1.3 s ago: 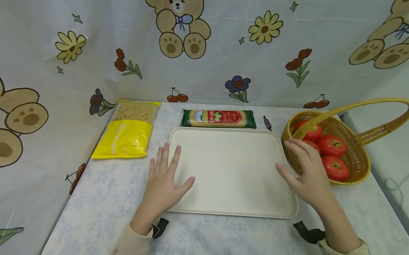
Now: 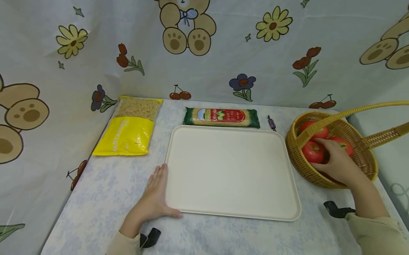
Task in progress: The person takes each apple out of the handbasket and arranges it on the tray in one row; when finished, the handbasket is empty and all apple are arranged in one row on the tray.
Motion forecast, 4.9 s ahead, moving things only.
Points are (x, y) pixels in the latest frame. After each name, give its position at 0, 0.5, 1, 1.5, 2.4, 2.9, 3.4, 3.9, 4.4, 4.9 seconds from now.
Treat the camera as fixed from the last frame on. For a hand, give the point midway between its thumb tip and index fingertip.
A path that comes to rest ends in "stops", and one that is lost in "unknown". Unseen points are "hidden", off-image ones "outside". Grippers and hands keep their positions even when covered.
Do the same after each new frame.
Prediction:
red apple: (313, 152) (313, 152) (330, 148) (321, 163) (203, 140) (181, 138) stops
right hand: (314, 151) (311, 151) (331, 147) (319, 161) (203, 140) (181, 138) (177, 141) (196, 144) (258, 166) (333, 157)

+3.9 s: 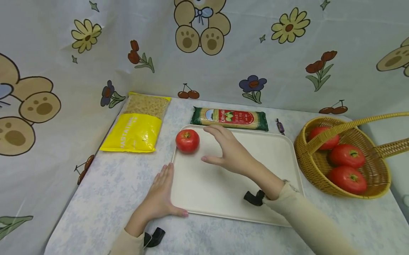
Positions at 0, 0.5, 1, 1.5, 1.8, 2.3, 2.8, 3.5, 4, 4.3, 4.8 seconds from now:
red apple: (348, 179) (348, 179) (348, 179) (347, 177) (346, 177) (347, 175) (360, 171) (293, 168) (241, 151) (225, 147) (214, 144)
right hand: (205, 144) (268, 170) (345, 164) (348, 175) (347, 176) (346, 173) (357, 164) (289, 169) (237, 152) (220, 148) (210, 145)

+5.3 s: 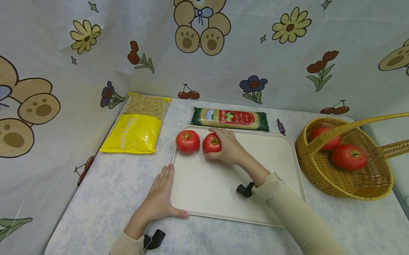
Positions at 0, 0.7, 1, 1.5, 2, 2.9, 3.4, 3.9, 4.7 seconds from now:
red apple: (349, 157) (349, 157) (349, 157) (349, 157) (351, 156) (349, 155) (347, 155) (355, 159) (313, 171)
right hand: (209, 143) (231, 154) (263, 166) (331, 170) (360, 154) (355, 151) (353, 152) (357, 154) (308, 169)

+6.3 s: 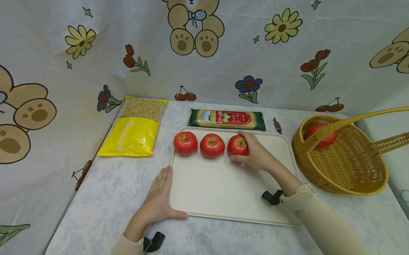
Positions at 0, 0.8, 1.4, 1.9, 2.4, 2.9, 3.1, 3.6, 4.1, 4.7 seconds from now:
red apple: (321, 135) (321, 135) (321, 135) (321, 135) (321, 135) (321, 134) (320, 134) (319, 134) (328, 142) (341, 154)
right hand: (237, 144) (245, 146) (290, 168) (336, 155) (334, 138) (328, 134) (326, 132) (322, 131) unknown

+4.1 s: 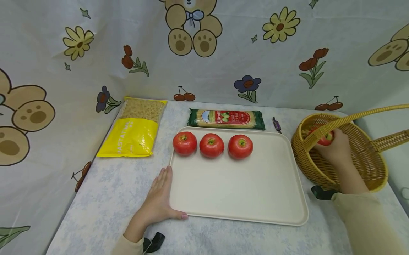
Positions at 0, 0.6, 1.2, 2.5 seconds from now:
red apple: (327, 141) (341, 153) (326, 167) (267, 149)

